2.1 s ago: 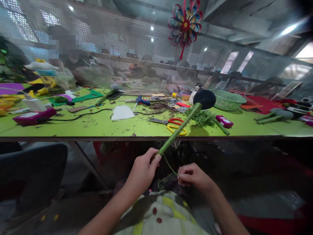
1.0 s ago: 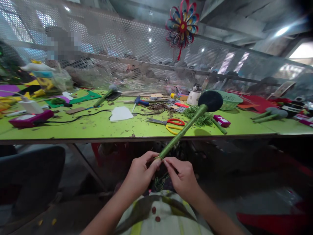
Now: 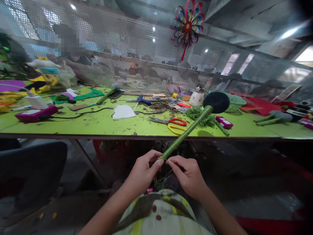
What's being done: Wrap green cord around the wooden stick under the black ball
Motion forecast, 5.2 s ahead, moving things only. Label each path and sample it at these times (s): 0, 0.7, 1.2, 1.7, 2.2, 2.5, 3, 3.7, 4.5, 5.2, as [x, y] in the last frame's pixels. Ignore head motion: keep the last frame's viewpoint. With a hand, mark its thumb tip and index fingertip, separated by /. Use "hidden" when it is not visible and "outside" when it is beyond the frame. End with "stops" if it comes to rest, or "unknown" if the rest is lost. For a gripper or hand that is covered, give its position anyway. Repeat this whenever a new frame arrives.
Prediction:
wooden stick with black ball and green wrapping: [177, 142] [177, 141] [179, 139] [190, 138] [188, 141] [189, 141] [190, 141] [196, 141] [197, 140] [195, 137]
green cord: [166, 174] [162, 181] [164, 172] [168, 175] [165, 177] [167, 178] [169, 177] [169, 177] [173, 172] [176, 171]
left hand: [165, 161]/[165, 161] [169, 164]/[163, 159] [164, 163]/[162, 162] [167, 164]/[169, 173] [163, 164]/[163, 168] [167, 162]/[167, 173] [171, 167]/[173, 176] [171, 170]/[174, 175] [167, 162]/[169, 180] [170, 167]/[173, 179]
right hand: [170, 164]/[165, 169] [168, 161]/[165, 162] [168, 155]/[164, 151] [175, 158]/[170, 150] [172, 156]/[168, 150] [174, 158]/[169, 152] [176, 160]/[168, 153] [178, 159]/[172, 152] stops

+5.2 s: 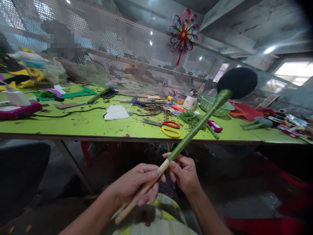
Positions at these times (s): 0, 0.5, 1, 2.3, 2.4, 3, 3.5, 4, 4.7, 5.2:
green cord: [167, 174] [166, 175] [162, 183] [163, 178] [164, 178] [164, 177] [165, 178] [164, 177] [165, 182] [164, 181]
left hand: [161, 170]/[164, 182] [159, 166]/[160, 184] [166, 173]/[167, 177] [163, 173]/[166, 175] [162, 172]/[165, 182] [161, 168]/[163, 181] [163, 170]/[165, 181] [163, 171]/[165, 178] [159, 169]/[163, 187] [159, 167]/[161, 184]

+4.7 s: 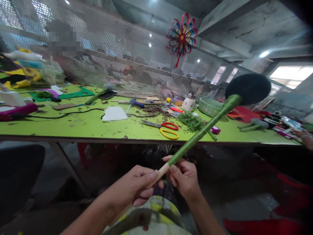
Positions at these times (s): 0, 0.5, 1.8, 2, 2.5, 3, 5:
wooden stick with black ball and green wrapping: [190, 144] [187, 143] [184, 141] [187, 142] [187, 144] [182, 142] [176, 141]
left hand: [158, 171]/[162, 189] [158, 169]/[160, 186] [157, 168]/[159, 184] [160, 174]/[161, 180] [160, 171]/[160, 175] [158, 168]/[157, 177] [154, 174]/[152, 182]
right hand: [171, 166]/[164, 161] [170, 164]/[164, 159] [168, 161]/[162, 158] [170, 161]/[163, 158] [168, 160]/[162, 157] [166, 161]/[160, 156] [162, 159]/[156, 158]

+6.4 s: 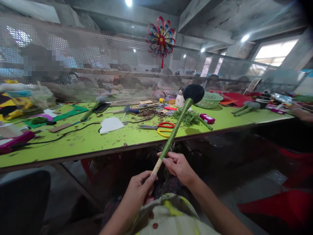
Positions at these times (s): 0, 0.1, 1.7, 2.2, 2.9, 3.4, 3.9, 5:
wooden stick with black ball and green wrapping: [170, 142] [171, 141] [147, 147] [147, 148] [149, 140] [152, 140] [151, 138] [154, 138]
green cord: [166, 176] [166, 175] [146, 175] hidden hidden [150, 171] [149, 172] [155, 172]
right hand: [164, 159]/[157, 155] [165, 159]/[158, 155] [141, 163]/[140, 168] [139, 164]/[141, 171] [141, 155]/[145, 161] [143, 155]/[146, 160] [149, 150]/[150, 156] [151, 154]/[154, 157]

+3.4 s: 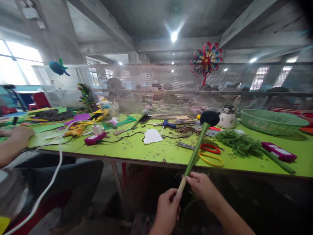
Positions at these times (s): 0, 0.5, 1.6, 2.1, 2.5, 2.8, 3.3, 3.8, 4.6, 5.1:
wooden stick with black ball and green wrapping: [193, 160] [192, 158] [196, 159] [196, 160] [187, 160] [186, 160] [187, 159] [189, 162] stops
green cord: [191, 199] [191, 201] [198, 203] [197, 199] [190, 203] [189, 204] [189, 203] [192, 206] [190, 204] [190, 203]
left hand: [182, 189]/[183, 196] [182, 189]/[182, 192] [189, 193]/[187, 197] [186, 190]/[190, 201] [180, 192]/[182, 198] [177, 190]/[183, 200] [180, 193]/[177, 198] [180, 190]/[182, 201] [183, 194]/[184, 198] [183, 192]/[183, 201]
right hand: [183, 175]/[185, 182] [191, 172]/[190, 179] [193, 178]/[196, 183] [190, 176]/[187, 180] [181, 176]/[184, 182] [181, 177]/[182, 182] [180, 178]/[183, 184] [185, 180]/[184, 185] [185, 179]/[182, 183] [184, 179]/[180, 181]

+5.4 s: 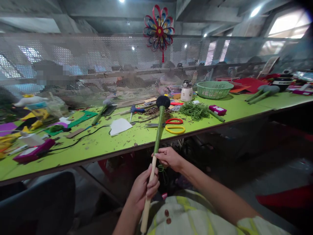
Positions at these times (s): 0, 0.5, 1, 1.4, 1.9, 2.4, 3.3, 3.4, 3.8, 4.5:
green cord: [162, 170] [162, 169] [163, 170] [166, 174] [166, 172] [161, 172] stops

